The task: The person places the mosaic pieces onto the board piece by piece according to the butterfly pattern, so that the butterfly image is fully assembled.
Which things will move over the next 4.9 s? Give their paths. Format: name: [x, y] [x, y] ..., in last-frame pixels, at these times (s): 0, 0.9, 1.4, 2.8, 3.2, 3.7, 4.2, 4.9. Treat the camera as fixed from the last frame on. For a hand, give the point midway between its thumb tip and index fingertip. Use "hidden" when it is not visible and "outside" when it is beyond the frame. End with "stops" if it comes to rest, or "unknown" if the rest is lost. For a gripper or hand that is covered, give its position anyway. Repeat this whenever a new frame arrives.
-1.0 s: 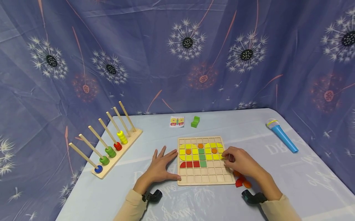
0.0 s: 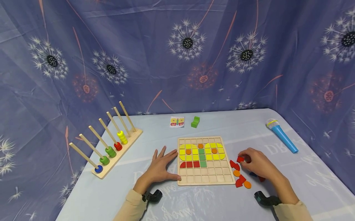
red square tile: [240, 160] [216, 162] [210, 164] stops
red square tile: [250, 165] [250, 165] [250, 165] [251, 166] [253, 166] [243, 162] [228, 160] [217, 163]
right hand: [241, 162] [217, 164] [211, 166] [249, 168] [251, 169] [241, 165] [227, 163] [216, 166]

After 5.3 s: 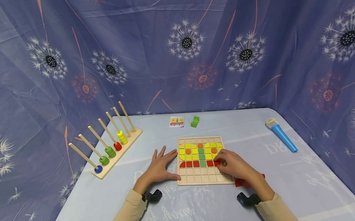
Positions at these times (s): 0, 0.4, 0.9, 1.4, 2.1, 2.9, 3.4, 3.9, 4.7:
red quarter-circle tile: [236, 167] [236, 167] [236, 167] [237, 165] [235, 164] [224, 162] stops
right hand: [217, 167] [220, 165] [237, 173] [236, 168] [234, 167] [222, 166] [221, 166] [229, 161] [235, 162]

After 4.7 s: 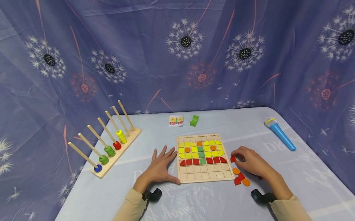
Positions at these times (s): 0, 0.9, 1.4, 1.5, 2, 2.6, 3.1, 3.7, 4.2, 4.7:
red quarter-circle tile: [233, 159] [233, 160] [217, 160] [214, 161] [202, 164] [190, 166] [185, 167] stops
right hand: [234, 161] [234, 163] [219, 163] [215, 164] [203, 167] [190, 168] [184, 170] [182, 171] [192, 170] [215, 169]

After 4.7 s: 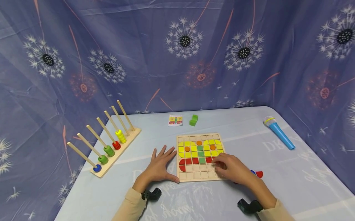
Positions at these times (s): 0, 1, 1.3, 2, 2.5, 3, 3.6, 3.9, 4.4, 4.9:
orange round tile: [245, 179] [244, 175] [245, 172] [245, 171] [244, 172] [234, 172] [213, 167] [201, 168] [190, 167] [189, 168]
right hand: [214, 169] [242, 175] [241, 173] [244, 170] [247, 176] [236, 174] [214, 171] [203, 170] [190, 169] [194, 169]

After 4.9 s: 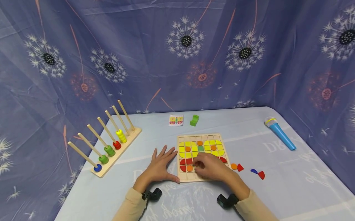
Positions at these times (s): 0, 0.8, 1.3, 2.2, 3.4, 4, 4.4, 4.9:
red quarter-circle tile: [240, 168] [240, 168] [242, 169] [243, 169] [216, 163] [201, 165] [197, 168] [196, 168]
right hand: [195, 169] [239, 168] [241, 170] [244, 173] [216, 167] [200, 169] [195, 171] [200, 168]

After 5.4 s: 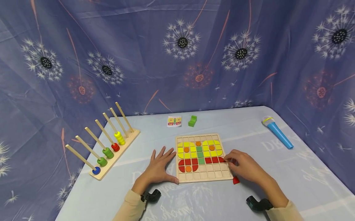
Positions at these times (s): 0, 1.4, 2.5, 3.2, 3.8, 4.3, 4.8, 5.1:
blue semicircle tile: hidden [250, 172] [208, 164] [202, 165] stops
right hand: [227, 164] [252, 175] [208, 169] [202, 168] [203, 168] [223, 169] [237, 182] [237, 181]

